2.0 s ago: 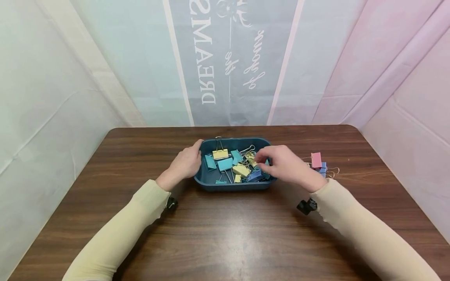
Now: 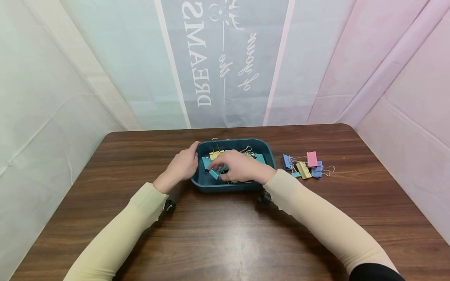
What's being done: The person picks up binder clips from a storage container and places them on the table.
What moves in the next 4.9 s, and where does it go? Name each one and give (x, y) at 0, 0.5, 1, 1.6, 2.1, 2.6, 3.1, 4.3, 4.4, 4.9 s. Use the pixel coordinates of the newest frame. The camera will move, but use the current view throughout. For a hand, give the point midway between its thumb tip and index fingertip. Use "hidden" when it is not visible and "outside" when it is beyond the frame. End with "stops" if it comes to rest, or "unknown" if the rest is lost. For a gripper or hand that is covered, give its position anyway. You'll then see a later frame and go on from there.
small teal binder clip: (214, 173) (247, 155) (287, 155) (291, 162) stops
right hand: (216, 175) (250, 157) (292, 157) (298, 162) (285, 156) (242, 155) (208, 164) (206, 168) (205, 168) (211, 157)

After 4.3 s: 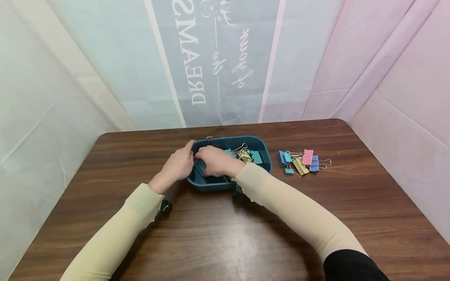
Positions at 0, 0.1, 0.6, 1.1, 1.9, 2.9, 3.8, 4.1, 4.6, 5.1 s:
large teal binder clip: (200, 166) (200, 166) (204, 156) (222, 136) (277, 118) (288, 146) stops
right hand: (201, 166) (201, 167) (207, 156) (226, 136) (282, 120) (292, 146) (294, 138) (276, 135) (233, 141) (208, 156)

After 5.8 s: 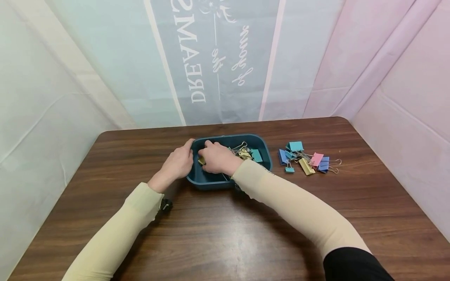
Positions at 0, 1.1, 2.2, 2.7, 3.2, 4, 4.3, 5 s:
large yellow binder clip: (202, 161) (227, 150) (299, 151) stops
right hand: (202, 162) (224, 156) (298, 155) (296, 152) (287, 145) (231, 154) (219, 163) (217, 168)

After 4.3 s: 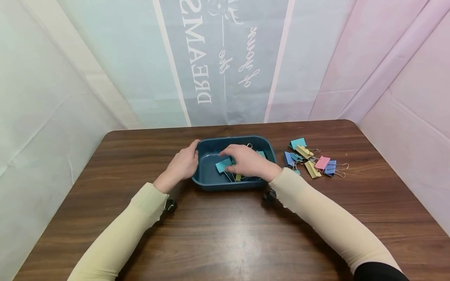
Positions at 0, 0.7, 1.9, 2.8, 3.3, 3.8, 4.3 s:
large teal binder clip: (224, 165) (223, 167) (268, 139) (258, 156) (257, 156) (268, 140) (305, 149)
right hand: (225, 164) (222, 169) (267, 141) (261, 154) (258, 158) (269, 142) (304, 149)

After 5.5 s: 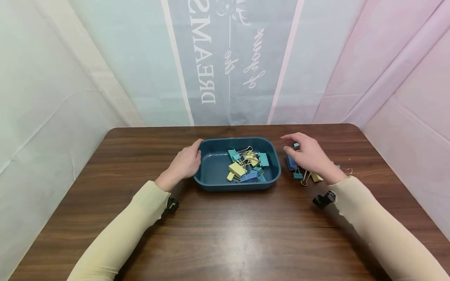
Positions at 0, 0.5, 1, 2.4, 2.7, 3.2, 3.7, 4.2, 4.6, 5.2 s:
small yellow binder clip: (231, 176) (231, 176) (231, 176) (231, 176) (227, 176) (225, 177) (215, 168) (190, 152) (181, 155) (183, 161)
left hand: (205, 145) (205, 144) (205, 144) (233, 181) (231, 180) (229, 178) (218, 170) (192, 155) (182, 157) (185, 161)
right hand: (288, 143) (266, 138) stops

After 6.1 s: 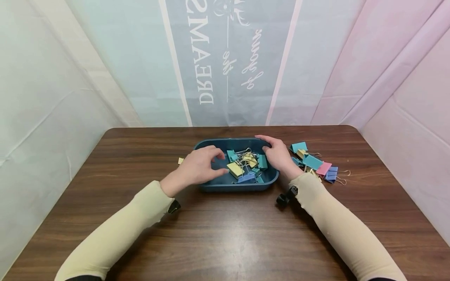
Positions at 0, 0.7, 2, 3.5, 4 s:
large yellow binder clip: (236, 169) (236, 169) (203, 152) (168, 158) hidden
left hand: (229, 167) (240, 173) (205, 154) (167, 156) (197, 158)

